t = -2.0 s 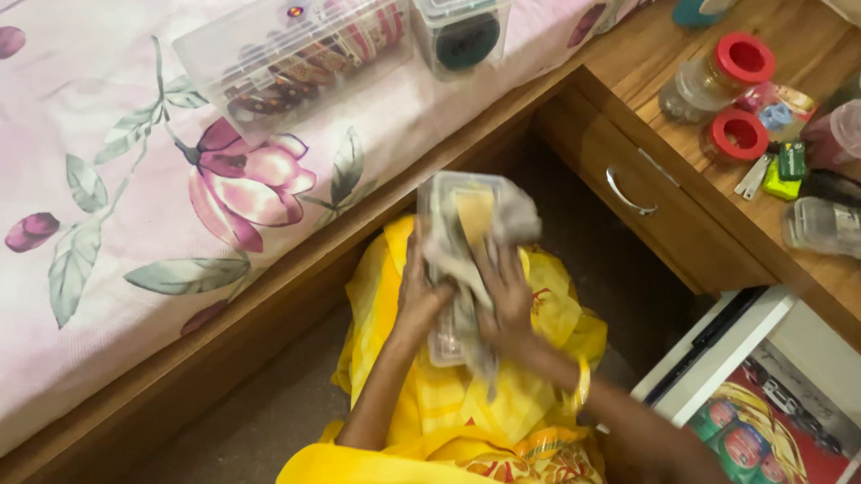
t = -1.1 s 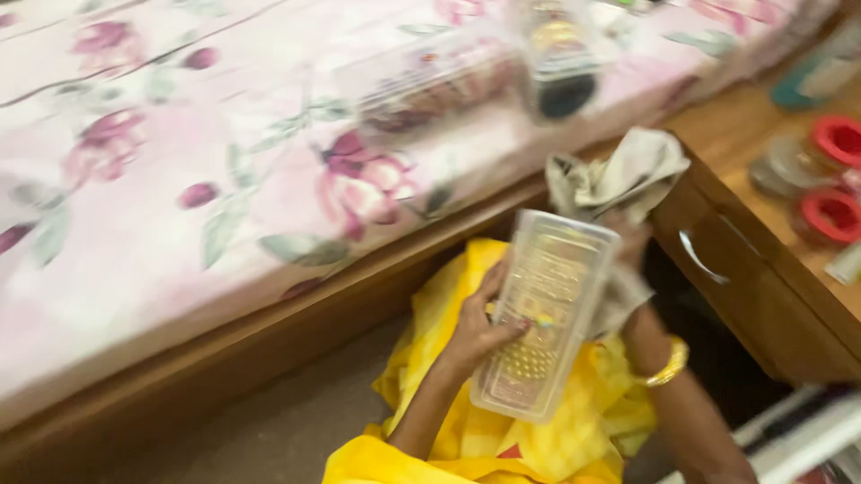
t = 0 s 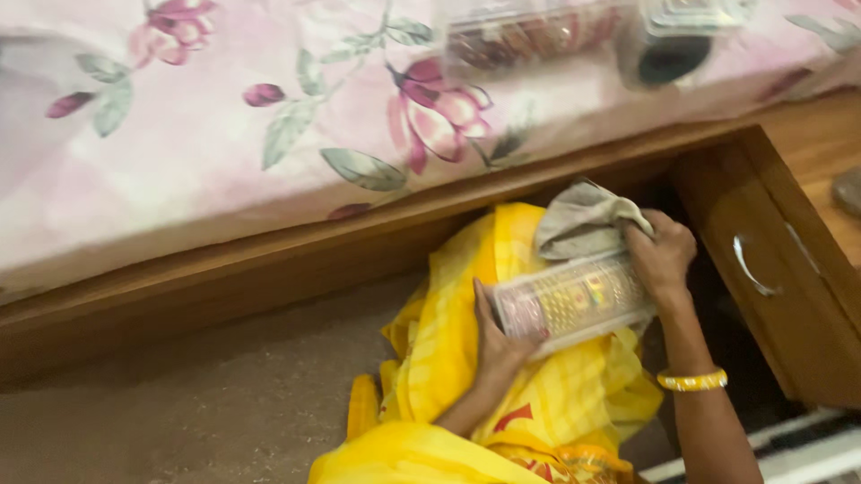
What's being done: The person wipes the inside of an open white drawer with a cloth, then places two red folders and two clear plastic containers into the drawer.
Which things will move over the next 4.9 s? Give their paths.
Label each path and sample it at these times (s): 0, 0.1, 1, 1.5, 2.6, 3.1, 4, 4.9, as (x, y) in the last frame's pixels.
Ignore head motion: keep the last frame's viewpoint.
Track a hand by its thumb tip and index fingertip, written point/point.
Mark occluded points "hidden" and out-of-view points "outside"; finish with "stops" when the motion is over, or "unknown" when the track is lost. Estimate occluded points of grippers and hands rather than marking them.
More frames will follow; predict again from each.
grey-beige cleaning cloth: (585, 222) (591, 222) (616, 260) (552, 244) (390, 113) stops
clear plastic box of gold bangles: (572, 300) (580, 294) (602, 303) (609, 304) (610, 289) (699, 332) outside outside
left hand: (542, 335)/(474, 280) (536, 318)/(482, 266) (541, 344)/(507, 247) (542, 341)/(503, 250) (543, 276)/(519, 232) (617, 308)/(596, 255) outside outside
right hand: (625, 221)/(633, 213) (633, 230)/(636, 214) (625, 302)/(622, 274) (589, 246)/(570, 245) (694, 281)/(669, 273) (775, 367)/(755, 357) outside outside

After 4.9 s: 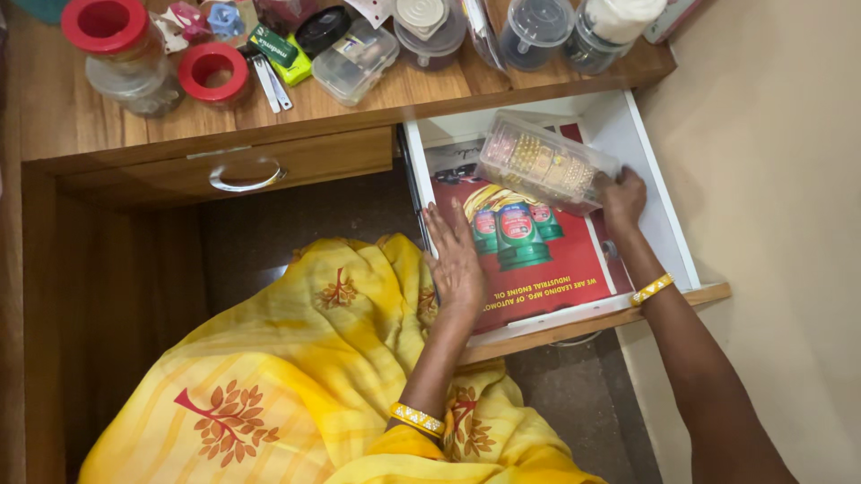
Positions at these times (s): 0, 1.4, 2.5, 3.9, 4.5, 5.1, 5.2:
clear plastic box of gold bangles: (546, 163) (543, 142) (496, 196) hidden hidden hidden hidden
clear plastic box of dark, gold and pink bangles: outside outside outside outside (51, 445) outside outside
left hand: (461, 262)/(452, 201) (439, 248)/(430, 203) (363, 266)/(340, 248) outside outside outside outside
right hand: (595, 172)/(618, 166) (555, 169)/(545, 124) (322, 256)/(305, 231) outside (158, 428)/(77, 372) outside outside

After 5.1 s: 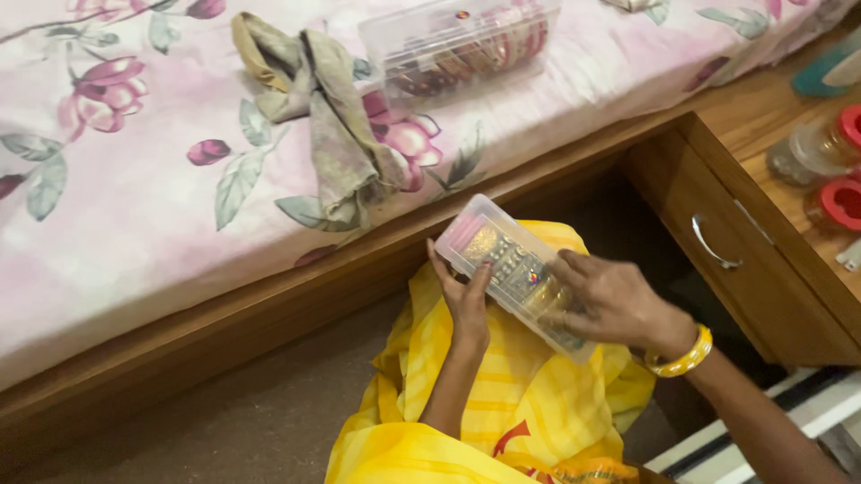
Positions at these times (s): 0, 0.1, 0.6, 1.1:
grey-beige cleaning cloth: (331, 121) (331, 121) (328, 98) (691, 168)
right hand: (547, 322)/(548, 256) (513, 274)/(520, 212) (352, 166)/(347, 162) (596, 178)/(586, 158)

